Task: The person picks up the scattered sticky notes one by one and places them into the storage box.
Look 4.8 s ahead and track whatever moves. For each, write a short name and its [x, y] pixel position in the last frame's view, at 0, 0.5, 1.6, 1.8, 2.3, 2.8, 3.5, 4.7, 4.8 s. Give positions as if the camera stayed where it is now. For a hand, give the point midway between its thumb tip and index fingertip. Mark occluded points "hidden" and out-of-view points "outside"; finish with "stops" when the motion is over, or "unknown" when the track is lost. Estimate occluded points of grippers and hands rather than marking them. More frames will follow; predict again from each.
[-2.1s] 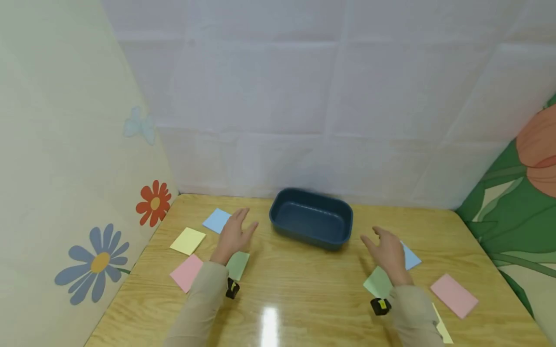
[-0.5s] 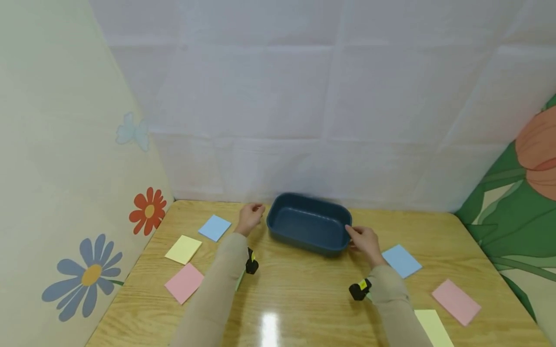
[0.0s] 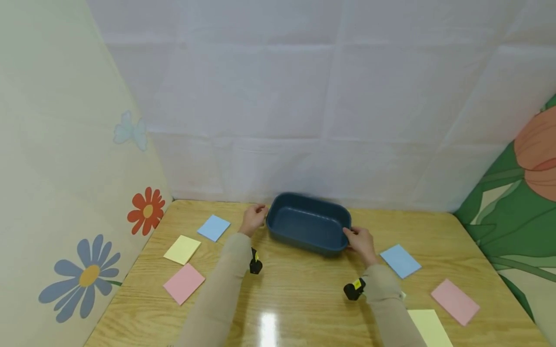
left hand: [269, 207] [275, 209] [272, 213] [271, 214] [270, 218] [271, 217] [269, 223] stops

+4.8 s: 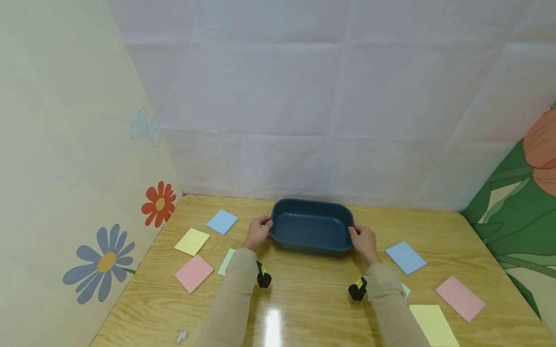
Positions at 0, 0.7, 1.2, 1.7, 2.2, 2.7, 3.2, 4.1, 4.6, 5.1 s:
left hand: [274, 221] [274, 224] [273, 225] [273, 227] [273, 227] [272, 228] [272, 230] stops

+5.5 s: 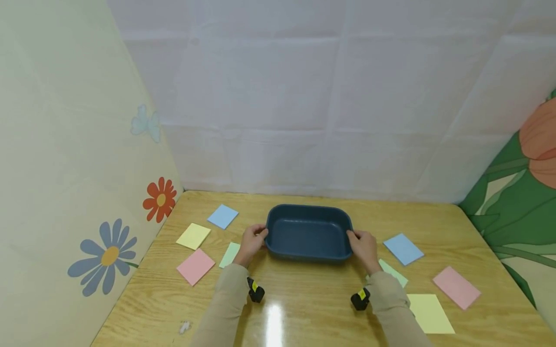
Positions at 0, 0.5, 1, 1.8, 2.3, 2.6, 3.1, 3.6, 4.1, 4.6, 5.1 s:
dark blue storage box: [309, 233] [309, 235] [310, 238] [311, 241] [310, 243] [310, 245] stops
left hand: [270, 230] [269, 232] [270, 235] [270, 239] [270, 241] [270, 243] [270, 243] [270, 245] [269, 245] [268, 243] [266, 241]
right hand: [352, 236] [354, 240] [356, 243] [354, 245] [354, 246] [354, 249] [355, 251] [357, 254] [356, 249] [361, 245] [366, 246]

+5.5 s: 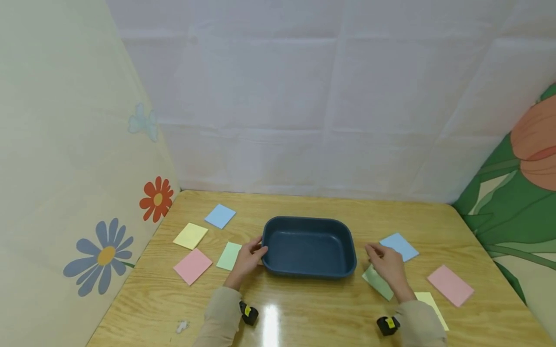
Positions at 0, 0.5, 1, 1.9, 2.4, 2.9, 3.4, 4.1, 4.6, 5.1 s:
right hand: [371, 247] [381, 245] [389, 244] [400, 245] [406, 244] unknown

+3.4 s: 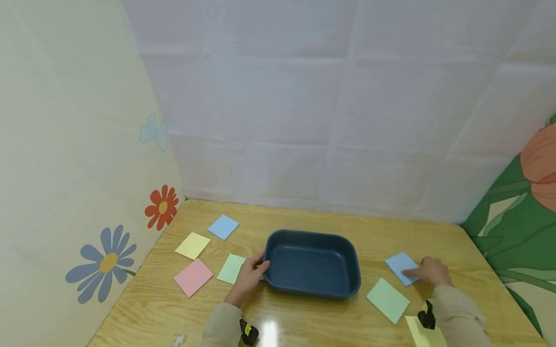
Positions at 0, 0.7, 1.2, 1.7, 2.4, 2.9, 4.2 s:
blue sticky note pad: [404, 269] [404, 267] [404, 266] [405, 265] [406, 263] [405, 262] [397, 248]
right hand: [418, 273] [416, 274] [417, 276] [422, 270] [425, 266] [423, 262] [413, 249]

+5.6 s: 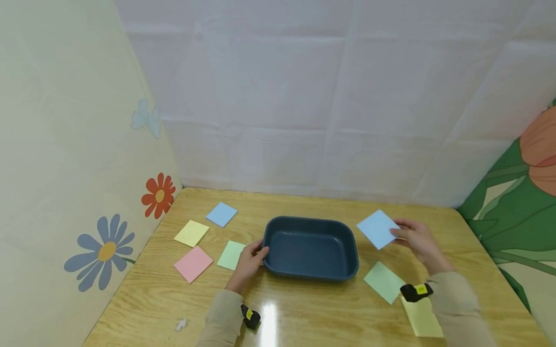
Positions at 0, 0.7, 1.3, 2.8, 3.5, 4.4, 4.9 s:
blue sticky note pad: [379, 229] [367, 228] [353, 228] [319, 231] [303, 238] [296, 248] [295, 249]
right hand: [396, 227] [382, 225] [368, 225] [331, 226] [314, 231] [305, 241] [304, 240]

